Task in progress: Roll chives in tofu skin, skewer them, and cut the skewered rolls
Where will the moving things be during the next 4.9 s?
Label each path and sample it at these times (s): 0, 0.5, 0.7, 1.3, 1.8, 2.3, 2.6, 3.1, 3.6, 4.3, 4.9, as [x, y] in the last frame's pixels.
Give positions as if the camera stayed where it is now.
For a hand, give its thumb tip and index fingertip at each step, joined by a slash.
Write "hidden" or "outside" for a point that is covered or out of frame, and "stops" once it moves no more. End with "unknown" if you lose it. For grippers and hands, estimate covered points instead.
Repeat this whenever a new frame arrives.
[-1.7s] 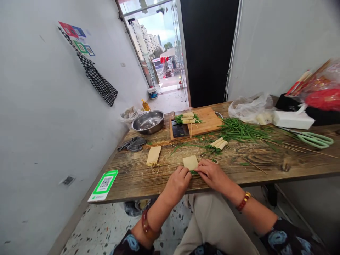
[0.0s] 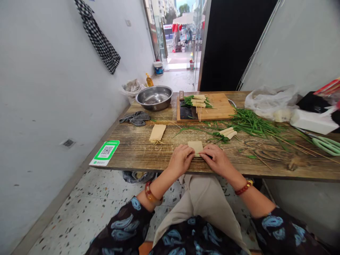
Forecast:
right hand: [201, 155]/[199, 158] [201, 153]/[198, 155] [201, 153]/[199, 155] [201, 152]/[199, 155] [200, 155]/[200, 154] [200, 154]/[199, 155] [200, 154]/[200, 155] [201, 154]/[199, 153] stops

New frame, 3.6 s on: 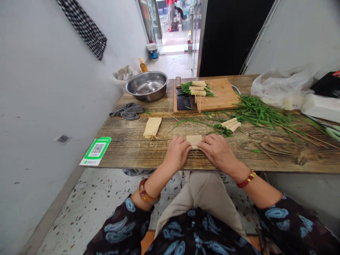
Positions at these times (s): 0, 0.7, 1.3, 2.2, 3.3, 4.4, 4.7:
left hand: [192, 147]/[191, 150] [193, 146]/[191, 151] [194, 146]/[192, 148] [194, 145]/[192, 145] [193, 141]/[191, 143] stops
right hand: [199, 148]/[199, 149] [199, 149]/[197, 145] [199, 145]/[198, 147] [199, 143]/[200, 145] [198, 141]/[196, 140] [197, 138]/[195, 138] [197, 139]/[196, 139]

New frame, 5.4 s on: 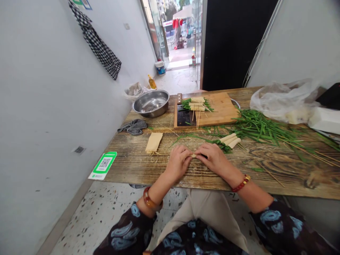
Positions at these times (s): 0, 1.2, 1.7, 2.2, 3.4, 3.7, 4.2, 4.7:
tofu skin wrap with chives: [194, 155] [206, 137] [201, 136] stops
skewer of tofu chive rolls: [230, 141] [230, 141] [230, 140] [221, 152] [209, 152] stops
left hand: [192, 157]/[193, 156] [209, 138]/[207, 139] [202, 138]/[202, 138] [201, 137]/[201, 136] stops
right hand: [196, 157]/[195, 156] [223, 139]/[219, 133] [239, 146]/[239, 148] [231, 160]/[227, 158] [219, 159]/[213, 156] stops

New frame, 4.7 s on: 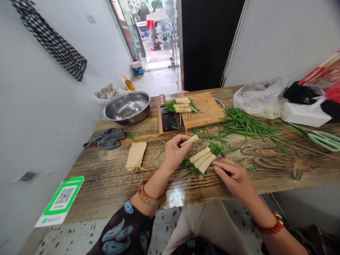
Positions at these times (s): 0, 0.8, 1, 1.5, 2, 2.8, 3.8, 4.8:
tofu skin wrap with chives: [190, 141] [192, 142] [192, 142] [193, 144] [197, 149] [198, 149] [201, 145] [202, 146]
skewer of tofu chive rolls: [202, 160] [203, 159] [203, 160] [203, 160] [204, 160] [204, 159] [203, 153] [203, 153]
left hand: [192, 143]/[191, 141] [192, 146]/[193, 144] [194, 146]/[193, 144] [196, 148]/[195, 146] [200, 151]/[199, 150] [203, 151]/[203, 159] [197, 155]/[197, 139] [197, 165]/[197, 158]
right hand: [215, 168]/[208, 165] [215, 167]/[208, 164] [215, 168]/[209, 165] [215, 168]/[208, 165] [215, 167]/[208, 165] [214, 168]/[208, 165] [215, 162]/[211, 160] [204, 162]/[199, 158]

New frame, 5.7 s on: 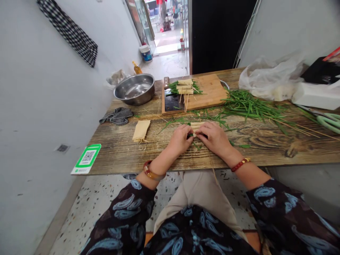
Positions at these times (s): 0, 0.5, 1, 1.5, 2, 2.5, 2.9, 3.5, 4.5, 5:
tofu skin wrap with chives: [197, 124] [197, 121] [197, 119] [191, 120] [191, 121] [190, 125] stops
bare bamboo skewer: hidden hidden hidden [320, 122] [274, 105] [248, 137] [285, 120] [231, 161] [215, 160] [209, 159]
right hand: [197, 135]/[196, 135] [196, 133]/[195, 131] [266, 118]/[263, 117] [287, 114]/[283, 116] [299, 114]/[290, 113] [273, 153]/[267, 148] [295, 154]/[287, 140] [243, 189]/[239, 181] [228, 182]/[223, 173] [226, 183]/[219, 173]

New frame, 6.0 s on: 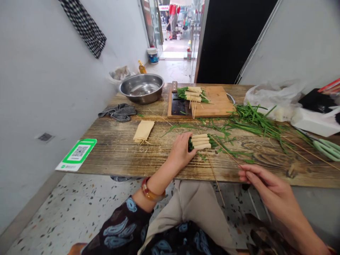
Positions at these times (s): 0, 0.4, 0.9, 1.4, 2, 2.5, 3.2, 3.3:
bare bamboo skewer: [226, 151] [232, 136] [226, 118] [237, 121] [250, 124] [251, 121] [254, 120] [253, 120]
left hand: [195, 149]/[195, 136] [195, 149]/[194, 132] [195, 149]/[197, 132] [196, 148]/[197, 134] [196, 148]/[197, 134] [196, 148]/[197, 134] [197, 148]/[198, 142] [196, 148]/[197, 145]
right hand: [248, 175]/[240, 165] [244, 135]/[239, 134] [220, 121]/[210, 117] [218, 137]/[207, 138] [215, 138]/[207, 140] [217, 138]/[209, 140] [220, 136]/[212, 139] [220, 136]/[212, 139]

